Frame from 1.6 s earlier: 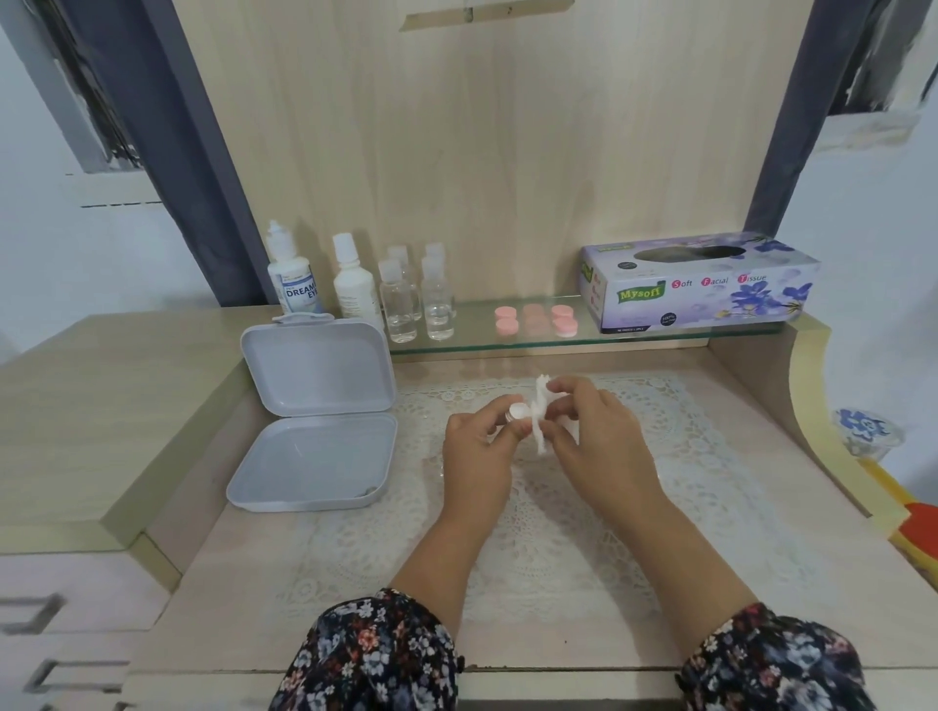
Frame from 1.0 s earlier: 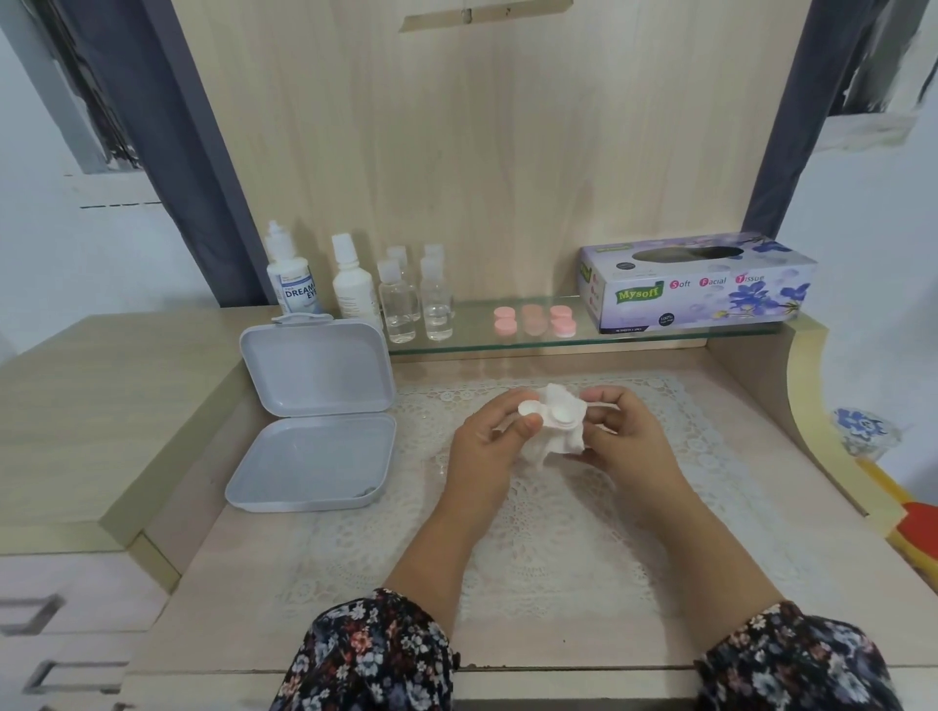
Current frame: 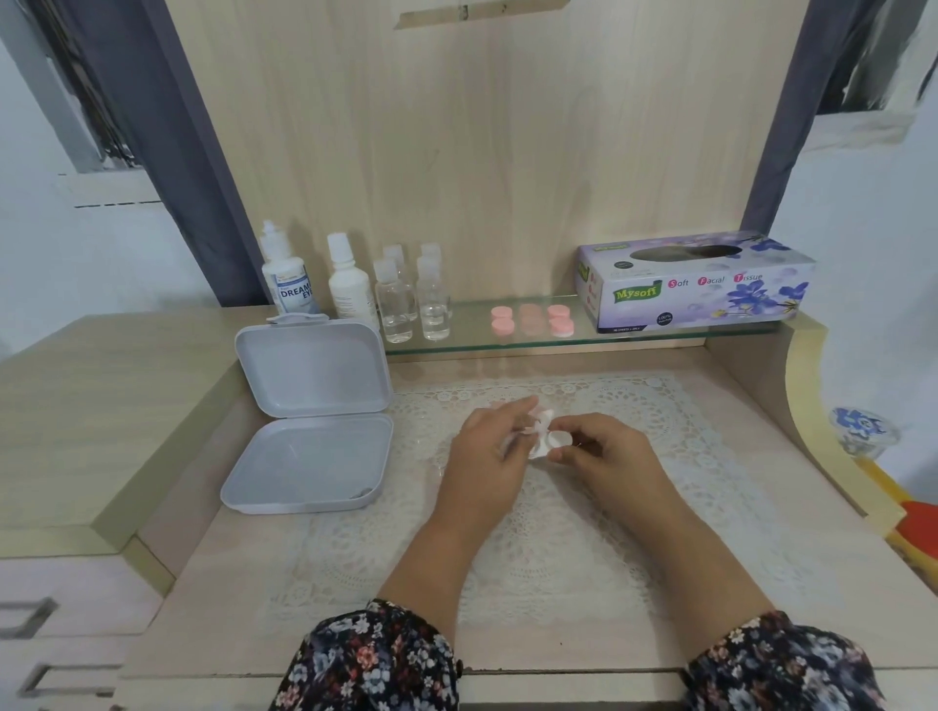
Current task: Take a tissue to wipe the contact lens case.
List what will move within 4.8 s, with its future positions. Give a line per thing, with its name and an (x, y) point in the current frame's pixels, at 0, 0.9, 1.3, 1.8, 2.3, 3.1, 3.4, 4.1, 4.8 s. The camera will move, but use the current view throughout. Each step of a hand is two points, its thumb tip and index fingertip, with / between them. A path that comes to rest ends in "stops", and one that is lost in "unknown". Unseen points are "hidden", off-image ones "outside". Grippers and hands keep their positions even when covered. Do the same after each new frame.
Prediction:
white tissue: (539, 432) (538, 431) (517, 440) (530, 487) (520, 459) (525, 481) (514, 449) (489, 447) (469, 464)
white contact lens case: (551, 437) (553, 433) (545, 439) (543, 444) (548, 429) (541, 452) stops
left hand: (523, 431)/(540, 394) (526, 435)/(539, 426) (532, 436)/(534, 418) (529, 439)/(528, 427) (497, 420)/(512, 391) (524, 443)/(524, 443) (483, 418)/(481, 416) (460, 418)/(459, 411) (444, 459)/(448, 435)
right hand: (552, 453)/(540, 428) (548, 444)/(548, 428) (540, 447)/(539, 435) (539, 459)/(537, 435) (549, 442)/(555, 423) (536, 469)/(528, 445) (532, 467)/(526, 442) (559, 443)/(555, 417) (515, 441)/(508, 415)

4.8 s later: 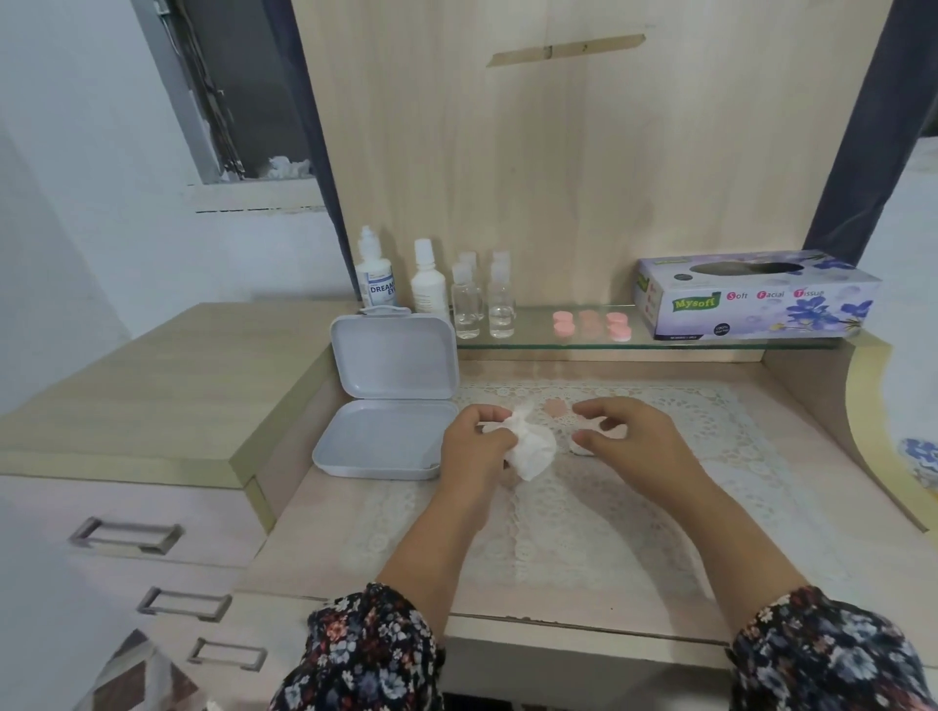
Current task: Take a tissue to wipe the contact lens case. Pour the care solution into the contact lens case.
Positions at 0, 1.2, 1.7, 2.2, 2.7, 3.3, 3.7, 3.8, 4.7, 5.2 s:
white tissue: (529, 447) (130, 690) outside outside outside hidden hidden hidden hidden hidden
left hand: (507, 441)/(512, 420) (120, 679)/(119, 663) outside outside outside (143, 569)/(172, 555) (352, 471)/(378, 461) (403, 457)/(424, 452) (580, 441)/(571, 433) (541, 430)/(546, 385)
right hand: (573, 430)/(567, 406) (136, 641)/(126, 648) outside outside outside (162, 578)/(130, 561) (377, 476)/(357, 464) (425, 462)/(410, 450) (611, 443)/(603, 427) (611, 439)/(602, 427)

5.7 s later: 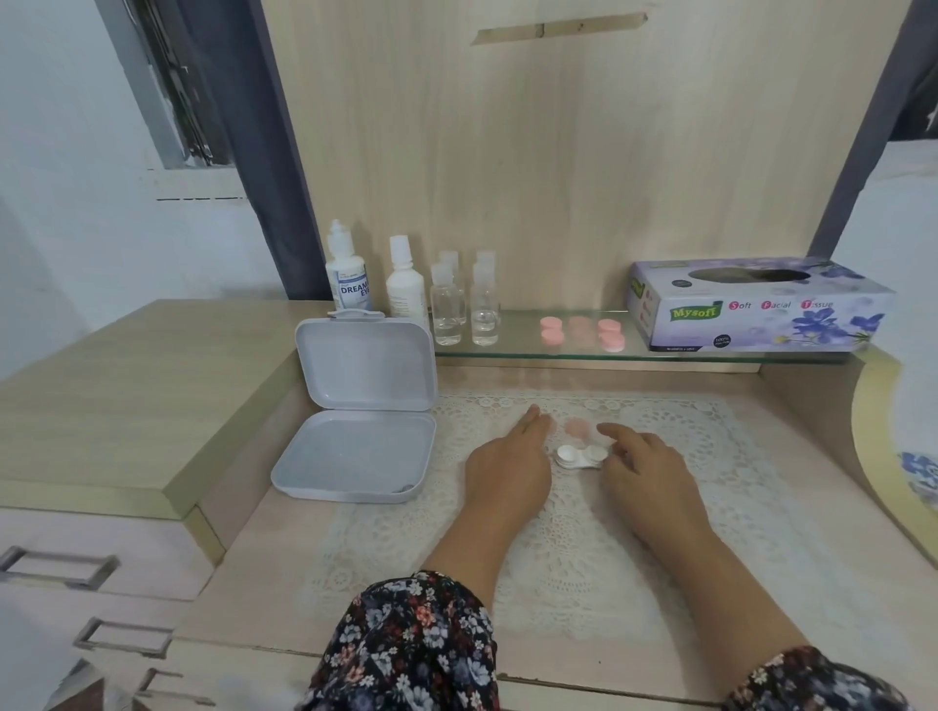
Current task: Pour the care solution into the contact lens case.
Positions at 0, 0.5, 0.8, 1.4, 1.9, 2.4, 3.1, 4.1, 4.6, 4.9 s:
pink lens case lid: (577, 428) (584, 429) (593, 427) stops
left hand: (529, 450)/(547, 409) (532, 453)/(549, 410) (532, 452)/(549, 402) (529, 454)/(559, 411) (570, 459)/(565, 441) (567, 455)/(563, 444) (549, 441)/(551, 432) (379, 261)/(394, 251) (417, 301)/(395, 275) (415, 291)/(396, 273)
right hand: (613, 454)/(596, 420) (595, 441)/(586, 411) (606, 442)/(597, 411) (613, 438)/(598, 411) (602, 456)/(595, 436) (597, 455)/(595, 434) (609, 447)/(609, 424) (508, 323)/(499, 298) (515, 306)/(510, 283) (533, 318)/(526, 292)

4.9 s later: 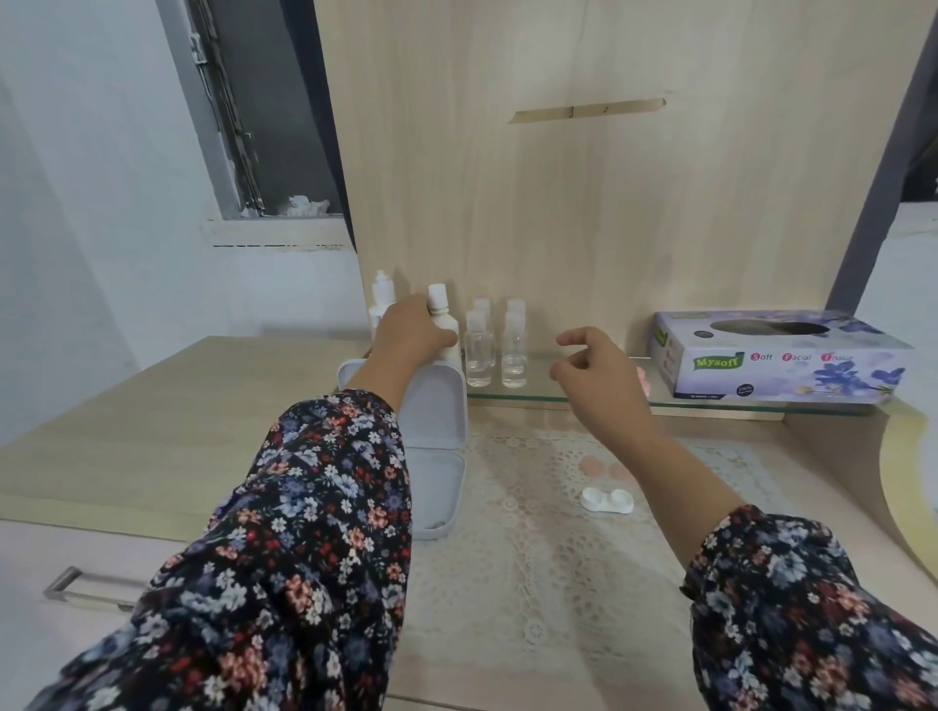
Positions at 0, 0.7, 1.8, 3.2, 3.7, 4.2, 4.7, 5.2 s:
white contact lens case: (607, 500) (607, 500) (607, 500) (608, 498) (611, 479) (608, 462) stops
white care solution bottle: (446, 340) (486, 344) (534, 466) (550, 427) (517, 434) stops
white bottle cap: (438, 296) (487, 279) (579, 434) (564, 462) stops
left hand: (450, 335)/(432, 318) (509, 330)/(483, 298) (560, 483)/(542, 441) (555, 438)/(535, 432) (507, 421)/(512, 430) (535, 422)/(537, 426) (532, 417)/(533, 424) (541, 420)/(535, 425)
right hand: (563, 364)/(556, 340) (586, 365)/(579, 375) (571, 428)/(569, 415) (605, 518)/(616, 485) (613, 488)/(616, 471) (608, 477)/(607, 460) (605, 470)/(607, 454) (599, 472)/(603, 455)

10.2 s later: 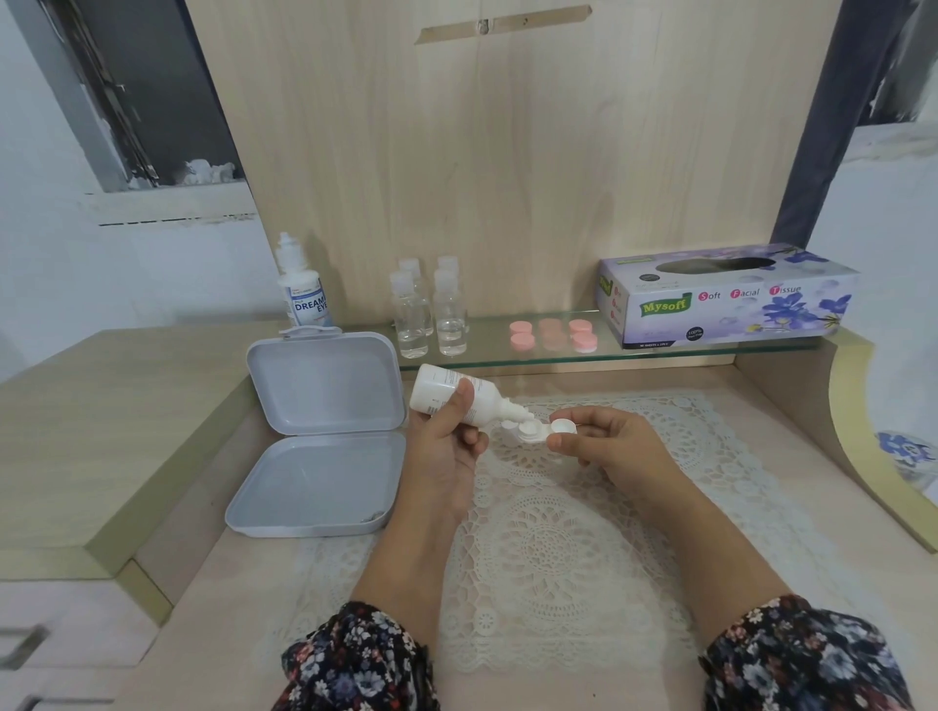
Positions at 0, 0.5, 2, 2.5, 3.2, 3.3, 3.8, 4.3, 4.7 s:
white care solution bottle: (457, 397) (457, 397) (459, 397) (457, 396) (456, 397) (456, 397) (457, 397) (477, 396) (486, 399)
left hand: (472, 383)/(463, 384) (472, 383)/(462, 383) (473, 384)/(463, 384) (472, 383)/(462, 384) (473, 384)/(461, 383) (472, 383)/(460, 384) (473, 384)/(463, 385) (494, 386)/(487, 384) (504, 391)/(491, 386)

